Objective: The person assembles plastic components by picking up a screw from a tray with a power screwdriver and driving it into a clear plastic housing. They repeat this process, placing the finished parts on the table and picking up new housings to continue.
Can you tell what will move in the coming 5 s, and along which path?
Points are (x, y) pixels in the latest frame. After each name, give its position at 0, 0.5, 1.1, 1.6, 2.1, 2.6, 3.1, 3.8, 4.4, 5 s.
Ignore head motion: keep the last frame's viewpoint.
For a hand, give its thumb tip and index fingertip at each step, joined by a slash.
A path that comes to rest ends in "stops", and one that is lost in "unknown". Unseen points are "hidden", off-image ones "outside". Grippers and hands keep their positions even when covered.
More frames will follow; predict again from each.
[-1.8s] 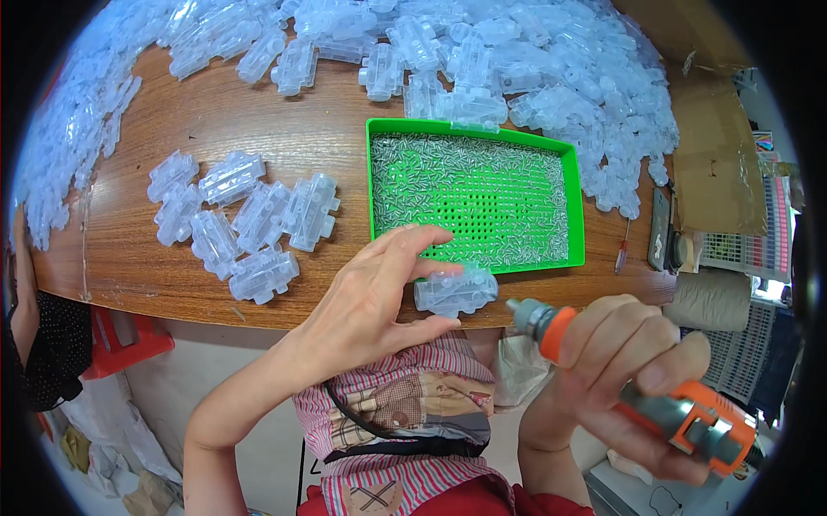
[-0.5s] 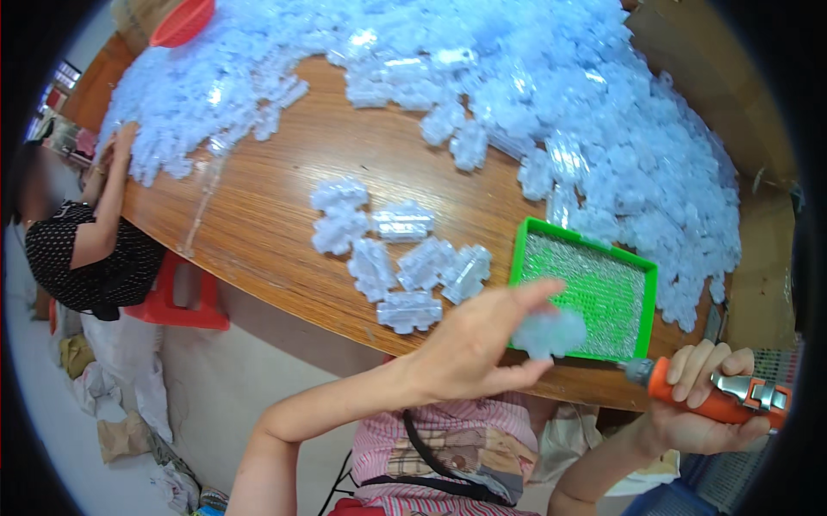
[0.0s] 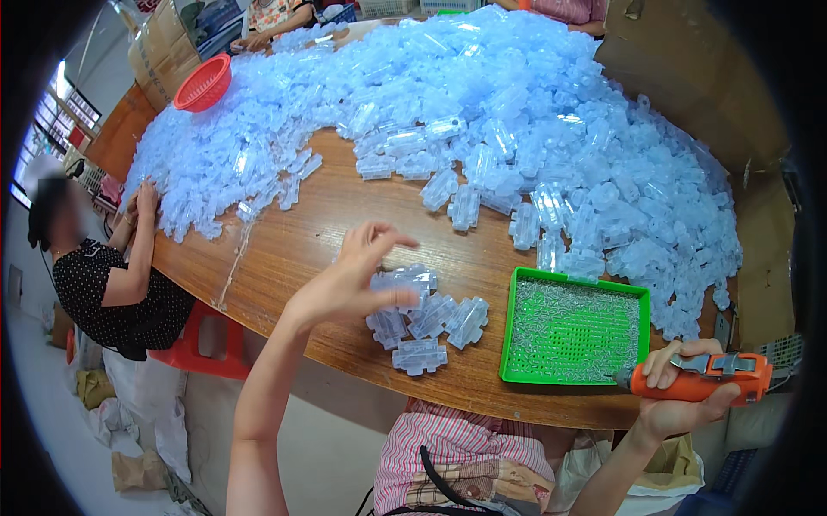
orange power screwdriver: (698, 377) (690, 376) (687, 364) (655, 354) (643, 348) (650, 388) (624, 440) (602, 438) (690, 370) (689, 371)
clear plastic housing: (439, 190) (428, 187) (479, 348) (527, 394) (540, 390) (538, 392) (539, 391) (540, 394) (460, 306) (418, 284)
left hand: (411, 288)/(409, 245) (437, 205)/(412, 187) (464, 370)/(483, 330) (516, 411)/(539, 375) (537, 410)/(559, 357) (541, 412)/(541, 356) (540, 410)/(543, 355) (547, 410)/(550, 363) (462, 320)/(464, 283) (468, 214)/(444, 185)
right hand: (736, 397)/(687, 348) (723, 395)/(675, 351) (711, 382)/(657, 337) (682, 378)/(618, 322) (679, 371)/(610, 314) (690, 445)/(637, 359) outside/(608, 431) outside/(592, 409) (734, 383)/(677, 342) (719, 387)/(667, 343)

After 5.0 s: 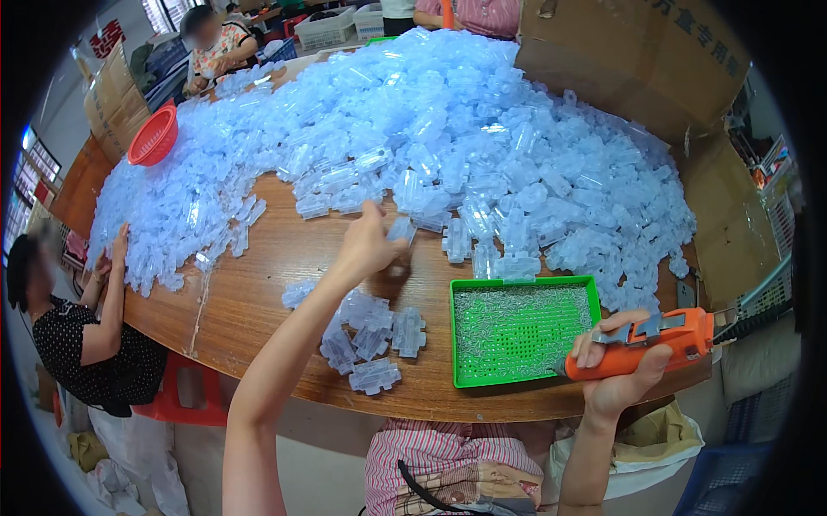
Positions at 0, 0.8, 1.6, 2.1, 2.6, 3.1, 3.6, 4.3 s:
orange power screwdriver: (640, 346) (616, 333) (586, 331) (609, 396) (581, 417) (566, 436) (642, 346) (647, 351)
clear plastic housing: (401, 232) (481, 422) (480, 431) (496, 395) (499, 394) (505, 395) (427, 359) (423, 317)
left hand: (405, 237)/(379, 213) (459, 415)/(470, 412) (463, 448)/(469, 421) (489, 419)/(494, 383) (489, 416)/(497, 380) (496, 418)/(504, 381) (431, 383)/(418, 348) (421, 309)/(423, 292)
right hand: (674, 354)/(612, 324) (642, 341)/(573, 311) (631, 343)/(549, 308) (661, 460)/(600, 375) (599, 504)/(558, 412) (568, 514)/(540, 414) (706, 355)/(626, 320) (683, 368)/(619, 331)

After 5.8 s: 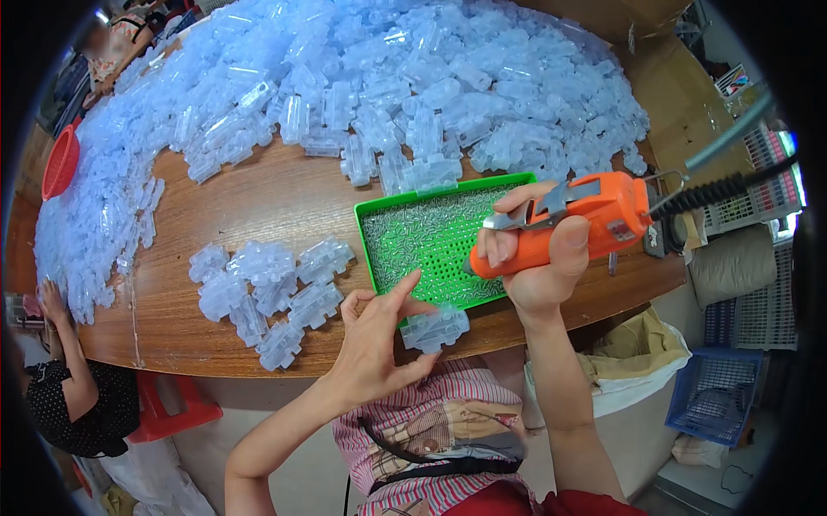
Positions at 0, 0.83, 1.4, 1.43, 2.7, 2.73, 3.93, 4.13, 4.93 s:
orange power screwdriver: (562, 226) (517, 233) (564, 338) (559, 353) (631, 282) (639, 273) (608, 233) (591, 229) (575, 217)
clear plastic housing: (434, 329) (441, 327) (440, 328) (439, 326) (377, 314) (348, 307) (268, 294) stops
clear plastic housing: (296, 119) (296, 119) (296, 119) (296, 119) (296, 119) (296, 119) (310, 138) (355, 200) (379, 345)
left hand: (430, 357)/(413, 275) (438, 351)/(412, 296) (443, 349)/(416, 296) (442, 349)/(415, 296) (387, 340)/(347, 282) (368, 334)/(319, 276) (300, 148)/(303, 139) (317, 204)/(331, 177) (386, 391)/(397, 361)
right hand: (580, 220)/(497, 202) (548, 240)/(452, 217) (658, 378)/(539, 274) (660, 399)/(541, 292) (722, 295)/(620, 236) (723, 284)/(625, 225) (594, 225)/(571, 204) (570, 220)/(546, 206) (587, 206)/(520, 195)

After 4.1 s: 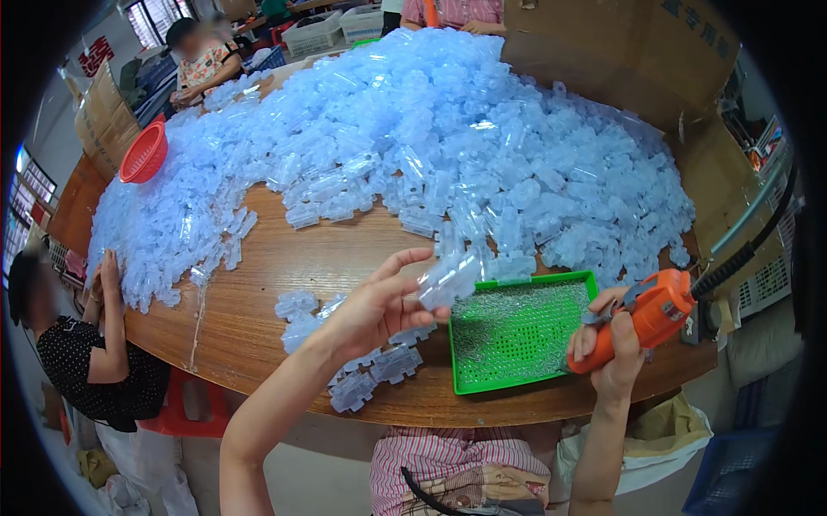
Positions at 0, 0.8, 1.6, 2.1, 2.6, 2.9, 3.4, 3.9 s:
orange power screwdriver: (631, 322) (620, 313) (612, 315) (611, 317) (596, 425) (582, 424) (555, 432) (656, 362)
clear plastic housing: (448, 280) (442, 404) (462, 425) (492, 393) (500, 392) (497, 396) (499, 394) (422, 344)
left hand: (416, 278)/(426, 255) (437, 445)/(455, 420) (426, 437)/(461, 412) (478, 419)/(497, 356) (490, 412)/(488, 362) (489, 415)/(485, 365) (496, 416)/(487, 368) (433, 369)/(416, 320)
right hand: (615, 316)/(599, 303) (628, 306)/(580, 292) (620, 310)/(573, 297) (624, 317)/(573, 299) (634, 498)/(592, 411) (610, 495)/(569, 408) outside/(535, 420) (718, 362)/(653, 317)

